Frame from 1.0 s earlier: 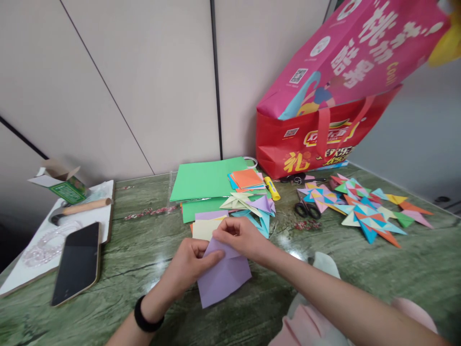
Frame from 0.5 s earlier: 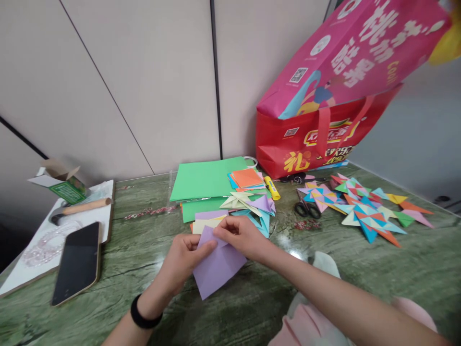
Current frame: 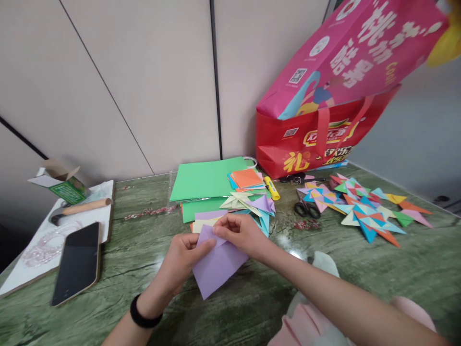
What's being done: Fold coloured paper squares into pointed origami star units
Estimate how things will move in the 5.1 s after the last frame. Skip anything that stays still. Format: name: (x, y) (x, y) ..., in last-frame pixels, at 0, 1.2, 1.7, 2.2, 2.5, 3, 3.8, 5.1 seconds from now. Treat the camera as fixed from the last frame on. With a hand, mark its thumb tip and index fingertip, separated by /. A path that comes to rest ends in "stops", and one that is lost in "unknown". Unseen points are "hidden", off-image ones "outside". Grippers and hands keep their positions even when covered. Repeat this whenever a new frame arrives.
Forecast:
purple origami paper square: (218, 261) (225, 269) (223, 263) (222, 264) (218, 255) (213, 247) (214, 216) (218, 211)
left hand: (218, 241)/(217, 251) (226, 252)/(219, 270) (223, 245)/(221, 259) (211, 235)/(210, 251) (204, 229)/(204, 241) (197, 226)/(200, 230) (210, 237)/(209, 225) (207, 230)/(199, 214)
right hand: (214, 230)/(218, 235) (215, 234)/(219, 239) (217, 233)/(220, 237) (222, 238)/(222, 243) (231, 228)/(232, 233) (227, 216)/(228, 218) (222, 230)/(218, 232) (216, 227)/(223, 227)

